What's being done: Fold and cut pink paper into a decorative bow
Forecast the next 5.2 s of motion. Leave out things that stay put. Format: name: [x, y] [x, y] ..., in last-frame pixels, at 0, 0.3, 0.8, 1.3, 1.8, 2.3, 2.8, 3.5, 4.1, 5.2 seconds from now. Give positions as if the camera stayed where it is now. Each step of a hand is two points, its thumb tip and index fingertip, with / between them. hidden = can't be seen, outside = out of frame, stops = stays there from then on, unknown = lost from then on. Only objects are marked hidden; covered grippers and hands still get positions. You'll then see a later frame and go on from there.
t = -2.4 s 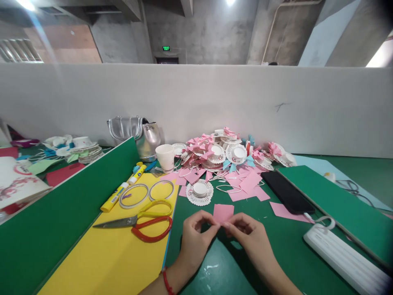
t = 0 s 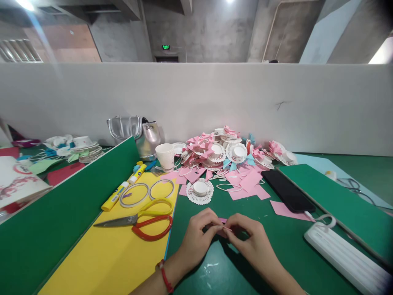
pink folded paper square: [222, 228] [223, 231] [219, 234] [222, 234] [218, 230] [221, 231] [221, 232] [227, 234] [223, 238] [220, 232]
left hand: [222, 224]/[225, 234] [222, 221]/[221, 230] [219, 224]/[220, 230] [223, 223]/[223, 229] [215, 217]/[214, 224] [223, 221]/[221, 232] [222, 220]/[221, 232] [228, 226]/[228, 235] [226, 223]/[223, 234] [220, 217]/[221, 230]
right hand: [225, 228]/[225, 234] [228, 225]/[229, 234] [227, 232]/[229, 235] [225, 229]/[225, 228] [228, 224]/[231, 228] [225, 223]/[223, 226] [226, 222]/[228, 230] [228, 226]/[223, 218] [227, 229]/[222, 231] [225, 224]/[221, 223]

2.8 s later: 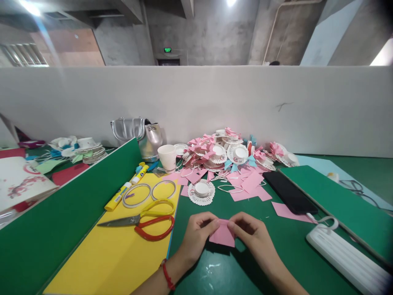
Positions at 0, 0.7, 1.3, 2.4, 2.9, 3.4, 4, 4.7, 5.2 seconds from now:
left hand: [223, 220]/[223, 232] [230, 226]/[230, 235] [228, 224]/[225, 234] [222, 217]/[222, 230] [224, 223]/[229, 229] [222, 220]/[225, 227] [223, 221]/[228, 228] [223, 225]/[230, 230] [224, 223]/[232, 229]
right hand: [228, 222]/[230, 230] [229, 227]/[225, 218] [229, 229]/[224, 231] [226, 225]/[222, 224] [226, 225]/[225, 227] [226, 224]/[224, 224] [227, 226]/[228, 227] [225, 230]/[228, 233] [226, 225]/[230, 233]

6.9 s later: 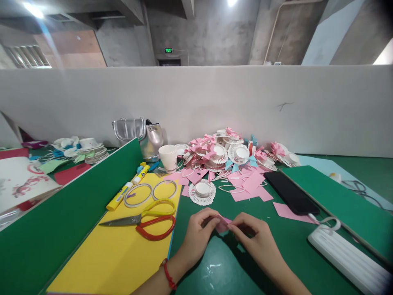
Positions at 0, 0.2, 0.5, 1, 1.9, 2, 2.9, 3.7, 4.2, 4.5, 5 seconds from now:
pink folded paper square: [222, 226] [219, 223] [219, 226] [220, 226] [228, 223] [228, 224] [227, 220] [227, 220] [220, 213] [225, 219] [229, 220]
left hand: [221, 217]/[225, 227] [224, 222]/[225, 225] [227, 223]/[224, 226] [232, 232]/[223, 222] [227, 228]/[221, 238] [227, 228]/[224, 236] [227, 226]/[229, 230] [228, 227]/[232, 229] [222, 221]/[224, 222] [224, 229]/[230, 228] [228, 228]/[231, 234]
right hand: [228, 224]/[229, 233] [228, 223]/[231, 234] [229, 220]/[231, 235] [226, 223]/[228, 232] [223, 233]/[229, 236] [223, 233]/[232, 237] [225, 229]/[225, 232] [227, 231]/[224, 230] [229, 222]/[230, 225] [224, 232]/[225, 234] [223, 226]/[227, 231]

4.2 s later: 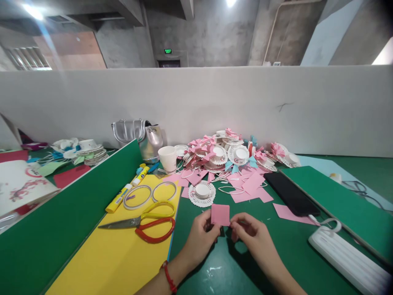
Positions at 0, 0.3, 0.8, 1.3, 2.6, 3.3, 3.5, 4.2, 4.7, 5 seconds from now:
pink folded paper square: [220, 216] [225, 222] [229, 222] [225, 218] [228, 238] [228, 232] [231, 232] [225, 232] [226, 243] [229, 242]
left hand: [222, 223]/[224, 224] [224, 232]/[230, 231] [228, 230]/[231, 237] [221, 218]/[216, 232] [225, 227]/[220, 237] [226, 225]/[221, 235] [226, 223]/[223, 234] [225, 222]/[224, 229] [227, 228]/[224, 238] [228, 228]/[229, 237]
right hand: [229, 224]/[230, 227] [224, 234]/[226, 236] [223, 228]/[227, 233] [225, 227]/[229, 233] [227, 227]/[229, 236] [229, 223]/[229, 230] [233, 220]/[233, 233] [228, 222]/[229, 230] [225, 229]/[226, 237] [228, 227]/[228, 232]

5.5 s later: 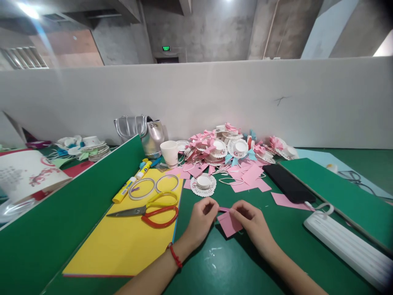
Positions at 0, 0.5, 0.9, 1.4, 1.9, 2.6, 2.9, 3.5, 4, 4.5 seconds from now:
pink folded paper square: [230, 224] [233, 218] [222, 209] [222, 211] [227, 214] [220, 209] [216, 209] [217, 210] [218, 210] [223, 216]
left hand: [222, 208]/[220, 217] [226, 209]/[222, 221] [221, 205]/[222, 209] [219, 200]/[224, 221] [228, 211]/[221, 223] [221, 210]/[220, 212] [215, 211]/[219, 205] [216, 211]/[223, 204] [216, 210]/[223, 201] [219, 212]/[223, 200]
right hand: [229, 210]/[231, 216] [234, 205]/[235, 213] [230, 208]/[232, 215] [226, 209]/[225, 218] [228, 209]/[220, 221] [225, 212]/[216, 203] [225, 212]/[218, 202] [221, 221]/[217, 205] [225, 211]/[219, 205] [230, 211]/[224, 206]

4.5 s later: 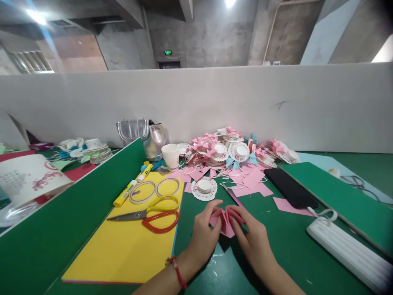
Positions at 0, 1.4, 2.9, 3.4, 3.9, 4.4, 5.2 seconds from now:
left hand: [221, 217]/[225, 205] [218, 215]/[214, 205] [224, 216]/[226, 215] [224, 216]/[223, 214] [226, 219]/[212, 203] [229, 216]/[212, 204] [227, 216]/[210, 200]
right hand: [232, 217]/[227, 211] [230, 216]/[230, 214] [229, 214]/[230, 215] [230, 214]/[235, 214] [229, 216]/[236, 205] [231, 215]/[242, 210] [228, 217]/[227, 217]

